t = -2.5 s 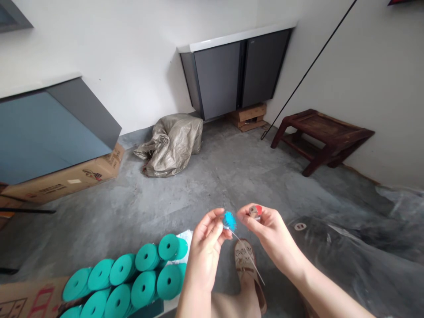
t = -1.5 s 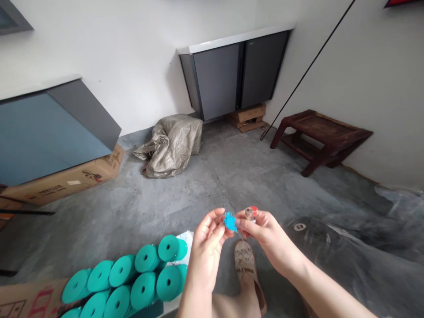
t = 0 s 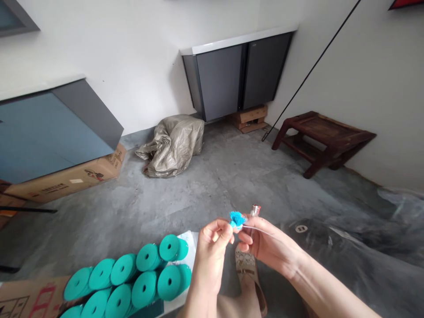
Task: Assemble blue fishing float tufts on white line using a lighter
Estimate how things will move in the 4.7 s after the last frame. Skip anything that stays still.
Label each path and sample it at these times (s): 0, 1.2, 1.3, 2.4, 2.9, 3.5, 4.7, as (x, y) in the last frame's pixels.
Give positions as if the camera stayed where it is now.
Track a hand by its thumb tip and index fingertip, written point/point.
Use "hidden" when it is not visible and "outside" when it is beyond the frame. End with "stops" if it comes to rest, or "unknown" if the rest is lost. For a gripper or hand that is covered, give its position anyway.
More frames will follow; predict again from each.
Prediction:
blue tuft on white line: (237, 219) (238, 216) (237, 216) (241, 237) (233, 227) (237, 229) (239, 227)
red lighter: (254, 215) (257, 213) (257, 213) (260, 218) (264, 220) (261, 219) (264, 217)
left hand: (234, 223)/(235, 238) (235, 223)/(240, 233) (230, 222)/(236, 231) (239, 225)/(234, 231) (231, 219)/(226, 228) (232, 219)/(234, 232) (239, 223)/(235, 225)
right hand: (242, 220)/(240, 226) (243, 215)/(247, 224) (241, 216)/(247, 225) (243, 231)/(244, 230) (248, 221)/(251, 223) (242, 220)/(237, 228) (243, 227)/(249, 226)

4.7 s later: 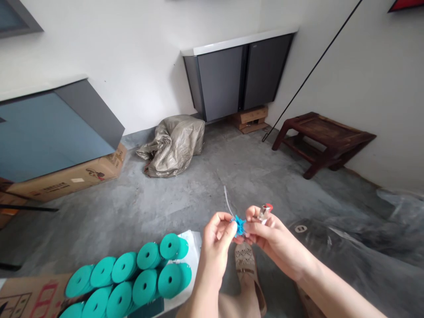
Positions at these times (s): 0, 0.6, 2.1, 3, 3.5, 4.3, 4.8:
blue tuft on white line: (238, 225) (240, 224) (246, 224) (241, 219) (239, 220) (232, 211) (226, 211)
red lighter: (264, 216) (266, 215) (269, 213) (268, 215) (270, 213) (241, 271) (246, 264)
left hand: (238, 220)/(235, 223) (234, 219)/(237, 228) (243, 226)/(244, 220) (239, 222)/(240, 218) (237, 223)/(238, 219) (229, 220)/(223, 216) (226, 218)/(219, 214)
right hand: (243, 225)/(249, 223) (244, 219)/(239, 222) (248, 211)/(252, 227) (241, 229)/(241, 218) (248, 215)/(243, 215) (245, 264)/(225, 218) (245, 254)/(229, 217)

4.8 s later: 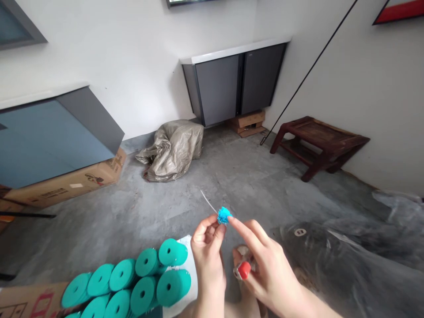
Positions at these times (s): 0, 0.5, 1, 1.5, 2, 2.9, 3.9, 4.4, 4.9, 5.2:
blue tuft on white line: (224, 216) (221, 214) (221, 214) (208, 214) (205, 214) (230, 222) (235, 224) stops
red lighter: (243, 269) (252, 227) (238, 241) (227, 239) (229, 241) (254, 229) (252, 229) (251, 228) (251, 229) (250, 232)
left hand: (224, 222)/(217, 218) (220, 222)/(215, 217) (221, 220)/(215, 219) (210, 219)/(205, 219) (207, 218)/(202, 218) (227, 228)/(219, 220) (231, 230)/(225, 224) stops
right hand: (243, 258)/(226, 221) (249, 221)/(240, 223) (232, 243)/(234, 256) (224, 240)/(221, 256) (231, 230)/(232, 255) (248, 211)/(253, 240) (248, 215)/(261, 239) (247, 215)/(258, 243) (248, 215)/(261, 245) (246, 218)/(260, 250)

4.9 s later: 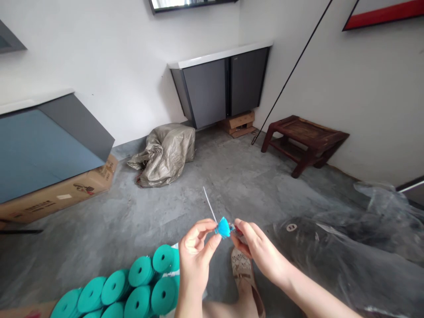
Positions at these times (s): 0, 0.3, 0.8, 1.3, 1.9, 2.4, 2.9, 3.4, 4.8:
blue tuft on white line: (223, 228) (222, 227) (222, 227) (220, 224) (222, 226) (216, 221) (218, 222) stops
left hand: (219, 234)/(213, 227) (218, 234)/(212, 227) (218, 233)/(212, 226) (216, 231)/(211, 225) (217, 231)/(211, 226) (214, 226)/(212, 221) (216, 227)/(213, 223) stops

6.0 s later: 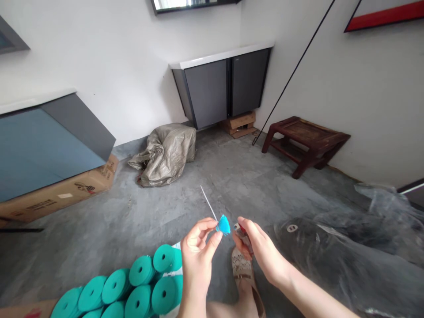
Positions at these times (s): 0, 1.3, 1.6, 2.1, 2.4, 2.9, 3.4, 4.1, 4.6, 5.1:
red lighter: (241, 231) (237, 234) (236, 234) (239, 232) (238, 234) (239, 232) (240, 231) (239, 230) (251, 227) (250, 232)
left hand: (220, 231)/(215, 225) (221, 231)/(215, 225) (220, 230)/(215, 224) (220, 232)/(217, 226) (221, 232)/(218, 227) (221, 233)/(220, 229) (222, 234)/(219, 230) (221, 232)/(215, 225) (215, 231)/(213, 230) (221, 231)/(224, 228)
right hand: (237, 216)/(246, 243) (234, 220)/(246, 245) (233, 222)/(244, 250) (235, 220)/(248, 246) (235, 220)/(245, 246) (236, 219)/(247, 244) (237, 218)/(246, 240) (238, 218)/(247, 242) (230, 232)/(231, 226) (224, 239)/(223, 229)

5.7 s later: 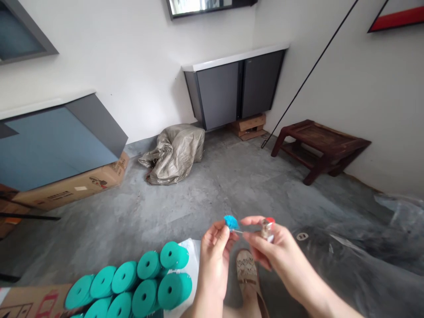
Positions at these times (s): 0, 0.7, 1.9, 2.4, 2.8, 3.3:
blue tuft on white line: (231, 222) (245, 223) (245, 230) (242, 231) (240, 231) (241, 235)
red lighter: (266, 230) (266, 228) (268, 233) (261, 250) (265, 237) (265, 241)
left hand: (228, 228)/(229, 225) (228, 226)/(235, 238) (239, 231)/(243, 250) (240, 236)/(239, 233) (236, 234)/(239, 234) (230, 234)/(234, 238)
right hand: (244, 226)/(244, 225) (244, 231)/(254, 244) (243, 235)/(254, 244) (250, 248)/(259, 254) (239, 241)/(241, 233) (238, 246)/(239, 240)

